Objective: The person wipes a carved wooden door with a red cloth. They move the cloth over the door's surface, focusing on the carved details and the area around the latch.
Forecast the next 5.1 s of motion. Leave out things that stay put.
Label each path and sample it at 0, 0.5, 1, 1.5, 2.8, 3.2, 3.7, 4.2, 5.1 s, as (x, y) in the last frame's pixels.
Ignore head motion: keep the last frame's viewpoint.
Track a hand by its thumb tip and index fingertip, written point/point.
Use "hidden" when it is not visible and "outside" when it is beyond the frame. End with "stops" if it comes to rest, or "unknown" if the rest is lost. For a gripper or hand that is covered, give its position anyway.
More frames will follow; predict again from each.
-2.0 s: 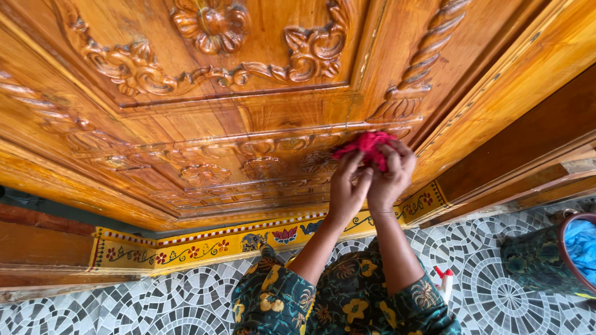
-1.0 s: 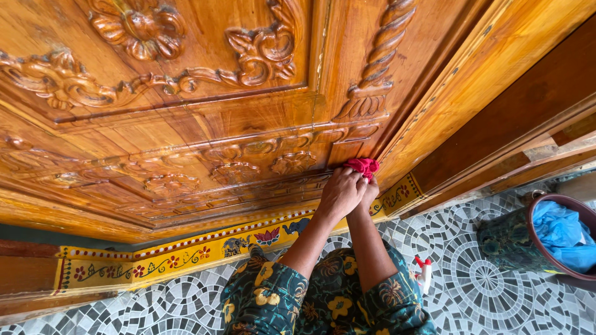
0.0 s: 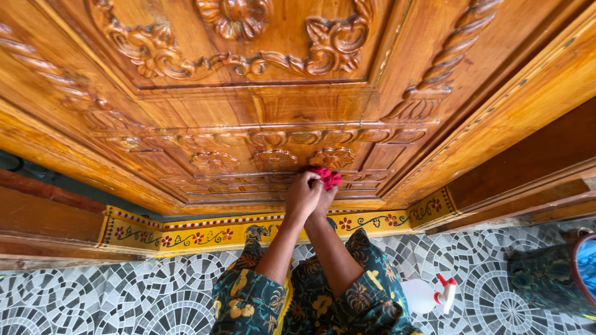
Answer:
red cloth: (327, 178) (337, 181) (286, 183) (337, 182) (286, 113) (280, 117) (235, 125) (181, 137) (206, 129)
left hand: (319, 181)/(316, 178) (323, 184)/(325, 184) (278, 183)/(281, 181) (329, 179)/(332, 178) (269, 154)/(270, 118) (231, 163)/(256, 134) (192, 164)/(215, 136) (162, 156)/(178, 143) (168, 156)/(170, 127)
right hand: (324, 178)/(324, 174) (337, 179)/(340, 177) (290, 180)/(293, 174) (340, 179)/(337, 175) (285, 125)/(301, 102) (277, 125)/(293, 108) (237, 135)/(246, 114) (191, 150)/(184, 123) (223, 143)/(206, 122)

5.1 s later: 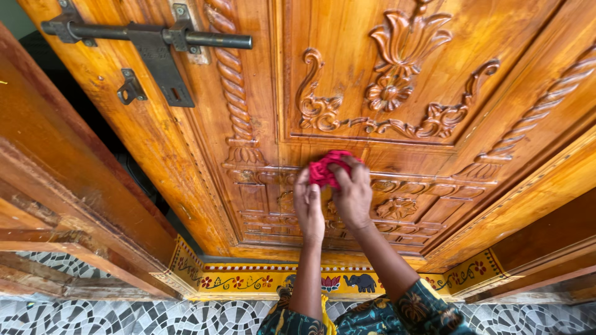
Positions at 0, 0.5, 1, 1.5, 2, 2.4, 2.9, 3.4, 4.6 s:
red cloth: (330, 169) (376, 164) (431, 155) (467, 151) (475, 172) (476, 175) (513, 181) (496, 194) (468, 220)
left hand: (315, 184)/(307, 165) (364, 196)/(359, 166) (401, 193)/(391, 166) (411, 192)/(412, 173) (441, 201)/(437, 184) (457, 203)/(450, 182) (489, 222)/(480, 198) (491, 237)/(480, 211) (482, 250)/(470, 219)
right hand: (338, 181)/(333, 164) (375, 181)/(379, 162) (410, 165)/(427, 152) (452, 162)/(467, 152) (466, 180)/(477, 172) (469, 185)/(481, 176) (500, 188)/(520, 178) (486, 205)/(506, 196) (459, 222)/(474, 223)

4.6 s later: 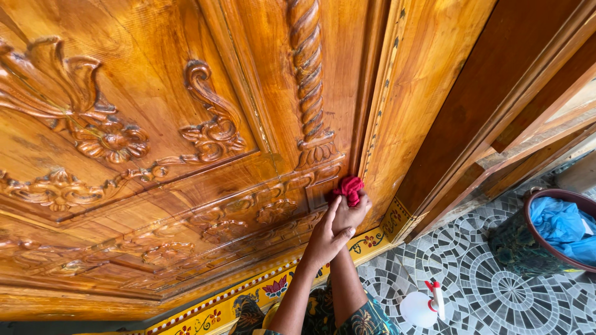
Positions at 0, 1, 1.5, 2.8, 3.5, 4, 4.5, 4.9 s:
red cloth: (350, 190) (344, 208) (340, 213) (308, 208) (267, 229) (261, 230) stops
left hand: (355, 229)/(338, 197) (358, 229)/(337, 209) (355, 231)/(333, 213) (292, 228)/(292, 219) (257, 240)/(252, 232) (250, 237)/(243, 233) (247, 237)/(245, 235) (247, 239)/(245, 237)
right hand: (343, 195)/(356, 190) (337, 204)/(342, 204) (334, 207)/(336, 206) (300, 212)/(305, 206) (262, 230)/(260, 230) (258, 227)/(258, 226) (263, 226)/(258, 227) (265, 226)/(259, 228)

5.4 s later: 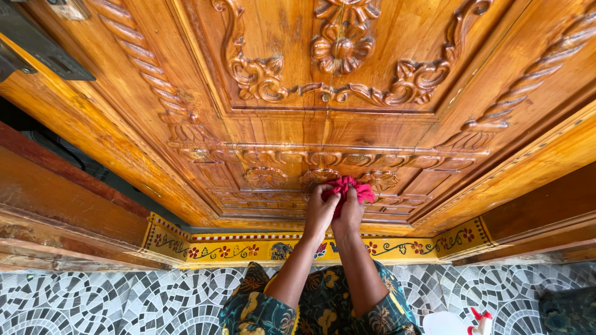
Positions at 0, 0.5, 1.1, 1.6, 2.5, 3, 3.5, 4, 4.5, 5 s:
red cloth: (349, 190) (336, 195) (307, 194) (291, 188) (282, 185) (274, 190) (242, 184) (233, 178) (213, 170) (187, 173)
left hand: (339, 194)/(335, 188) (328, 196)/(323, 190) (297, 194)/(296, 187) (282, 189)/(272, 181) (277, 189)/(263, 181) (267, 197)/(257, 201) (235, 188)/(222, 191) (224, 183)/(210, 182) (199, 177)/(187, 172) (177, 177)/(164, 167)
right hand: (352, 187)/(345, 184) (339, 193)/(331, 193) (313, 192)/(304, 190) (294, 187)/(283, 188) (291, 181)/(278, 179) (278, 190)/(270, 190) (250, 184)/(239, 186) (241, 176)/(226, 175) (221, 171)/(213, 172) (193, 173)/(181, 173)

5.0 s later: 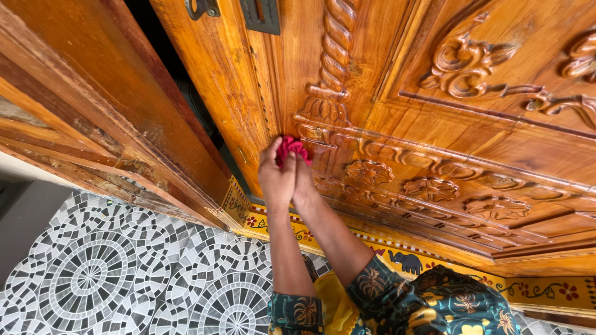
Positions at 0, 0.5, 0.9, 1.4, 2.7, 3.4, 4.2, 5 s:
red cloth: (293, 151) (295, 161) (328, 184) (440, 220) (552, 248) (577, 230) (594, 235) (563, 226)
left hand: (291, 155)/(279, 141) (291, 162)/(283, 153) (322, 178)/(322, 180) (436, 227)/(427, 222) (537, 258)/(536, 247) (527, 246)/(534, 238) outside/(578, 239) (586, 282)/(554, 238)
right hand: (292, 151)/(282, 148) (293, 161)/(284, 159) (332, 181)/(322, 173) (441, 220)/(431, 213) (547, 245)/(555, 242) (568, 227)/(581, 227) (580, 238)/outside (553, 224)/(590, 231)

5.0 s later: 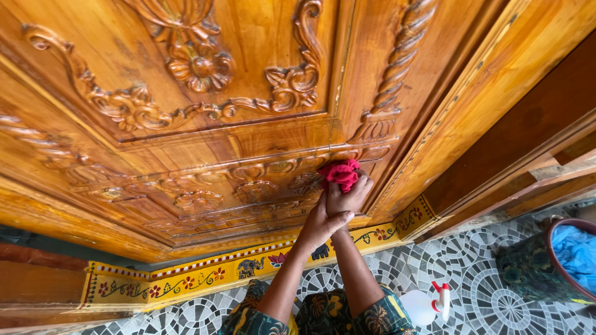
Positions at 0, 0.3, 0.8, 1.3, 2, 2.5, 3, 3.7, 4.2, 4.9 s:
red cloth: (341, 174) (323, 168) (298, 177) (281, 180) (234, 190) (281, 184) (289, 177) (345, 158) (341, 154) (314, 142)
left hand: (352, 215)/(338, 187) (343, 213)/(325, 183) (328, 216)/(314, 188) (305, 211)/(289, 189) (228, 197)/(221, 187) (269, 199)/(262, 181) (274, 188)/(272, 174) (324, 174)/(326, 163) (323, 166)/(329, 151) (285, 174)/(288, 148)
right hand: (336, 176)/(356, 170) (318, 174)/(332, 164) (297, 185)/(298, 171) (278, 192)/(281, 174) (237, 204)/(228, 186) (280, 191)/(277, 183) (285, 186)/(282, 177) (340, 160)/(349, 154) (334, 161)/(348, 147) (315, 145)/(327, 126)

